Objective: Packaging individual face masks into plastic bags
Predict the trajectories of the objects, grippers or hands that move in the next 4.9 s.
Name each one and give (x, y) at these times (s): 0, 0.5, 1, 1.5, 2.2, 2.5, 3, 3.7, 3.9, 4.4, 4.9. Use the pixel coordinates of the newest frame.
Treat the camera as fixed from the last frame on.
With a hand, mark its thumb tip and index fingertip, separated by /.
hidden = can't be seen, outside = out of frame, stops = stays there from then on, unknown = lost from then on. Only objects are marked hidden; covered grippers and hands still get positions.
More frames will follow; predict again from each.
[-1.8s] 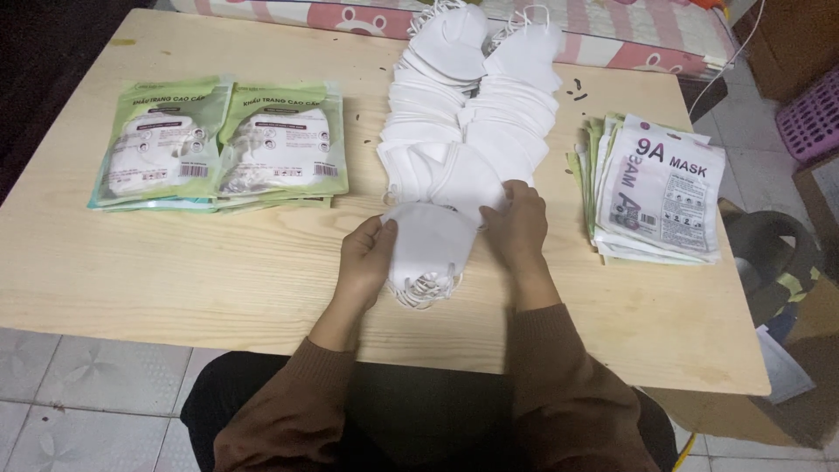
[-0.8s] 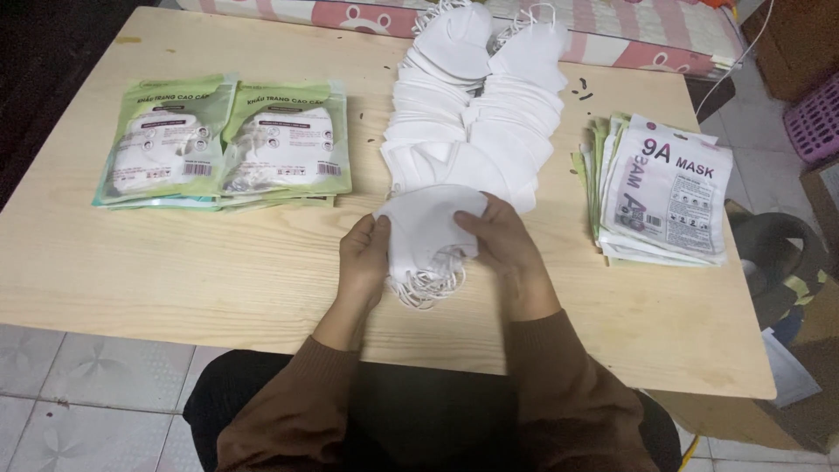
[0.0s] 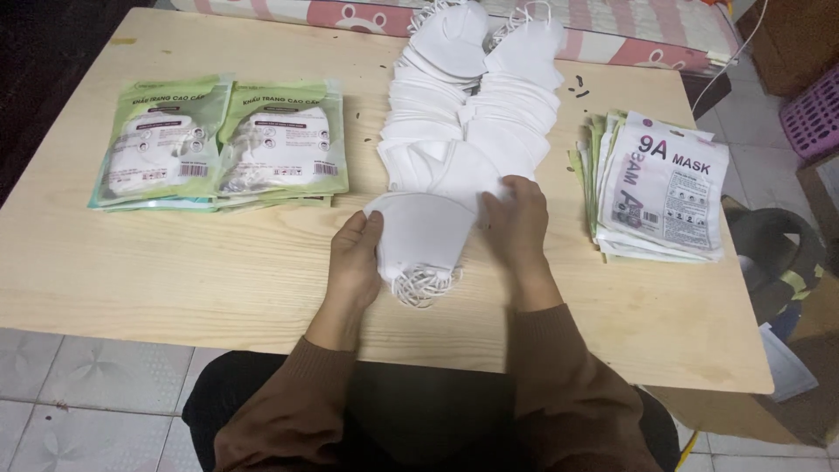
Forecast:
stack of white face masks: (422, 246) (425, 249) (425, 250) (426, 251) (423, 258) (422, 258) (425, 268) (428, 255) (429, 251) (425, 263) (427, 252)
white folded face mask: (467, 174) (463, 179) (480, 177) (499, 191) (427, 225) (421, 227) (434, 226) (429, 242) hidden hidden hidden
white folded face mask: hidden hidden hidden hidden hidden hidden hidden (465, 178) (459, 183) (438, 216) (427, 236)
left hand: (376, 213)/(387, 208) (386, 218)/(396, 213) (384, 219)/(394, 215) (386, 222)/(396, 217) (373, 222)/(387, 223) (382, 220)/(395, 217) (392, 228)/(391, 211) (393, 225)/(399, 220) (388, 226)/(395, 218) (381, 219)/(397, 214) (388, 222)/(400, 216)
right hand: (490, 196)/(505, 181) (494, 197)/(501, 192) (527, 177)/(526, 178) (509, 181)/(514, 177) (464, 201)/(465, 195) (455, 208)/(456, 202) (467, 198)/(466, 195) (474, 206)/(508, 170) (481, 192)/(492, 178) (473, 198)/(477, 191) (448, 211)/(449, 201)

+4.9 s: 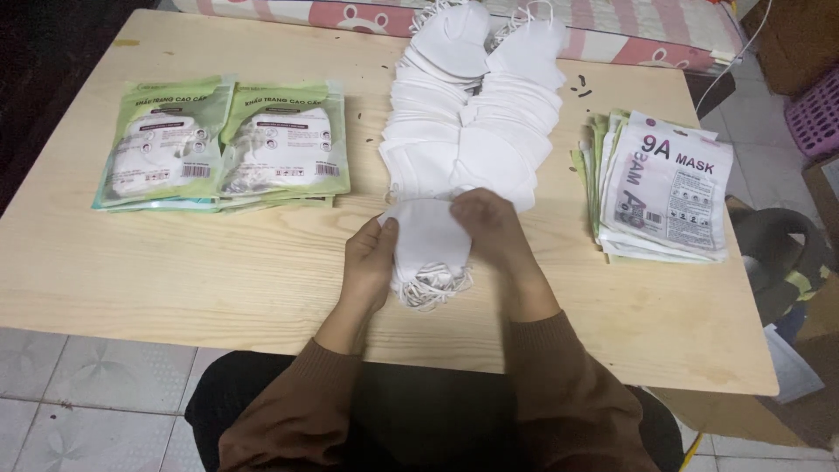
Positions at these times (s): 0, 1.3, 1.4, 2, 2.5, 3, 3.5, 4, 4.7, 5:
stack of white face masks: (429, 252) (445, 217) (464, 193) hidden hidden hidden hidden hidden hidden hidden
stack of white face masks: hidden (343, 208) (360, 209) (427, 257) (425, 257) (424, 251) (438, 266) (436, 263) (430, 263) (425, 268)
white folded face mask: hidden hidden hidden (488, 188) (431, 240) (425, 246) hidden hidden hidden hidden
white folded face mask: hidden hidden hidden hidden (475, 180) (475, 180) (471, 189) (471, 193) (493, 191) (443, 236)
left hand: (389, 222)/(402, 216) (292, 195)/(298, 184) (310, 194)/(315, 186) (400, 230)/(410, 224) (394, 227)/(401, 223) (393, 227)/(400, 218) (411, 234)/(419, 224) (412, 230)/(420, 219) (407, 233)/(414, 224) (399, 230)/(407, 221)
right hand: (449, 211)/(450, 201) (454, 214)/(475, 186) (471, 200)/(508, 156) (505, 177)/(518, 173) (446, 223)/(452, 217) (434, 226)/(439, 220) (477, 206)/(505, 178) (488, 193)/(497, 184) (526, 181)/(538, 171) (466, 218)/(470, 200)

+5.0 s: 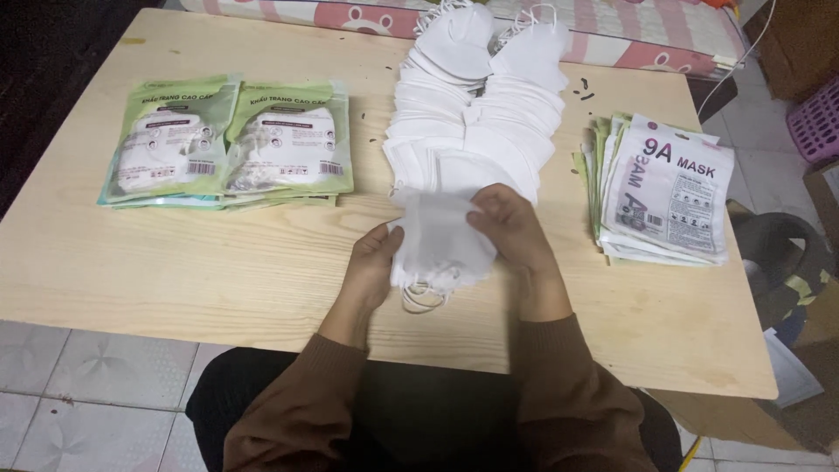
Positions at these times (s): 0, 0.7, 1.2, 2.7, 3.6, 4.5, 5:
stack of white face masks: (426, 267) (428, 257) (431, 252) (427, 248) (435, 262) (427, 256) (420, 256)
white folded face mask: hidden hidden hidden (475, 183) (473, 190) (483, 196) (423, 246)
left hand: (401, 230)/(409, 221) (397, 226)/(406, 217) (393, 220)/(405, 212) (387, 220)/(400, 215) (413, 230)/(421, 228) (398, 227)/(405, 225) (388, 218)/(407, 220)
right hand: (468, 218)/(472, 200) (454, 220)/(459, 212) (451, 226)/(456, 218) (453, 218)/(457, 215) (481, 203)/(516, 176) (501, 193)/(497, 201) (449, 243)/(449, 247)

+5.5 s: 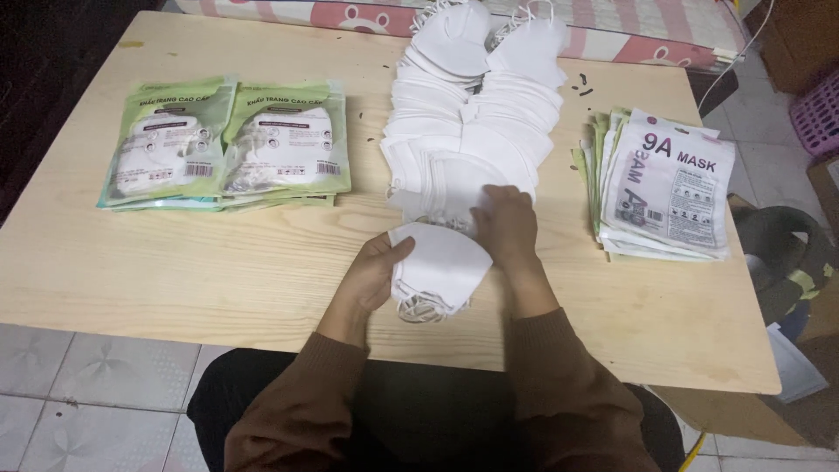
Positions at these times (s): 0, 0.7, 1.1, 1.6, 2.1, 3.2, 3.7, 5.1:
white folded face mask: (469, 186) (468, 192) (475, 191) (443, 230) (436, 239) (440, 256) hidden hidden
left hand: (415, 236)/(424, 232) (418, 234)/(425, 231) (415, 232)/(420, 231) (407, 230)/(415, 229) (397, 223)/(409, 220) (418, 234)/(424, 229) (414, 233)/(418, 229) (369, 220)/(400, 227)
right hand: (477, 212)/(486, 192) (479, 206)/(503, 178) (510, 175)/(516, 179) (475, 211)/(479, 201) (463, 223)/(462, 214) (481, 207)/(503, 180) (508, 176)/(515, 177) (452, 275)/(459, 254)

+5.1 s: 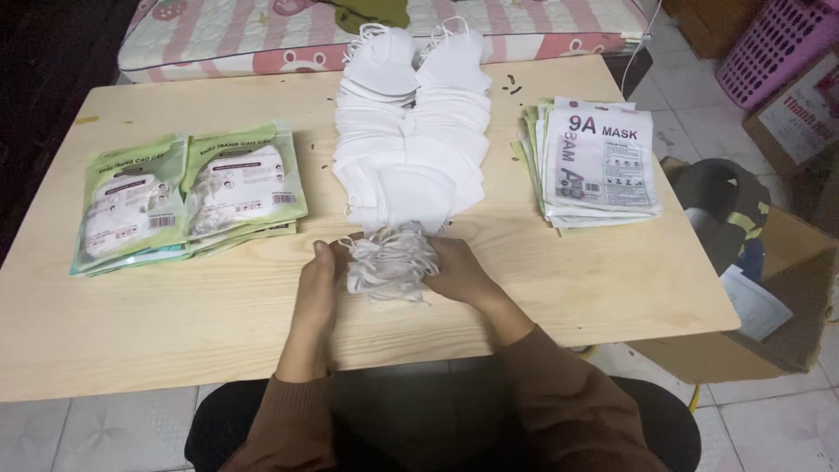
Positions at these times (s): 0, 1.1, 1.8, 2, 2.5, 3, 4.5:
stack of white face masks: (389, 262) (394, 270) (402, 261) (397, 266) (391, 283) (374, 283) (369, 295)
left hand: (317, 240)/(352, 243) (345, 255)/(364, 239) (324, 251)/(342, 236) (338, 239)/(384, 245) (379, 279)/(380, 256) (325, 254)/(320, 230) (345, 241)/(370, 258)
right hand: (409, 277)/(412, 256) (404, 285)/(400, 250) (414, 270)/(412, 248) (409, 270)/(405, 244) (408, 268)/(408, 216) (367, 289)/(376, 261) (378, 296)/(373, 279)

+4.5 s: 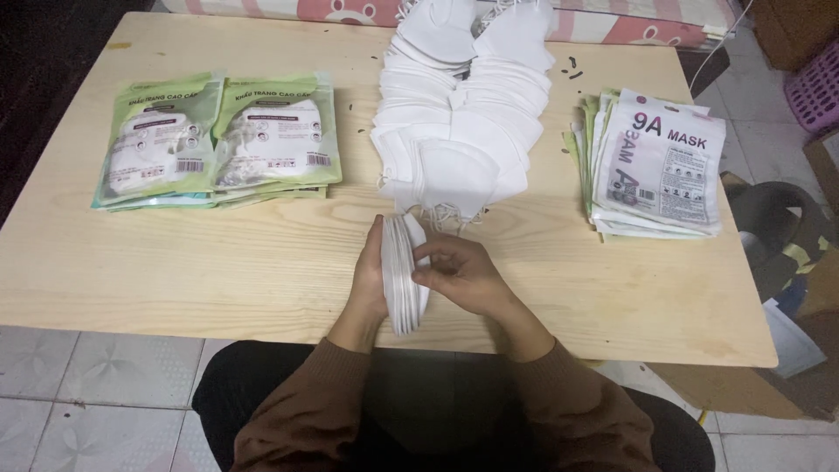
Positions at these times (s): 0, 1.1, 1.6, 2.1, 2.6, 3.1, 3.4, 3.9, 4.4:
left hand: (388, 211)/(411, 232) (390, 204)/(417, 219) (389, 204)/(420, 215) (391, 206)/(423, 213) (388, 206)/(419, 215) (385, 209)/(415, 217) (385, 210)/(414, 218) (378, 215)/(400, 227) (383, 211)/(411, 224)
right hand: (413, 274)/(409, 255) (418, 261)/(406, 249) (416, 265)/(411, 227) (413, 271)/(411, 246) (422, 252)/(407, 235) (417, 261)/(410, 229) (405, 287)/(403, 244) (417, 259)/(407, 240) (423, 248)/(412, 226)

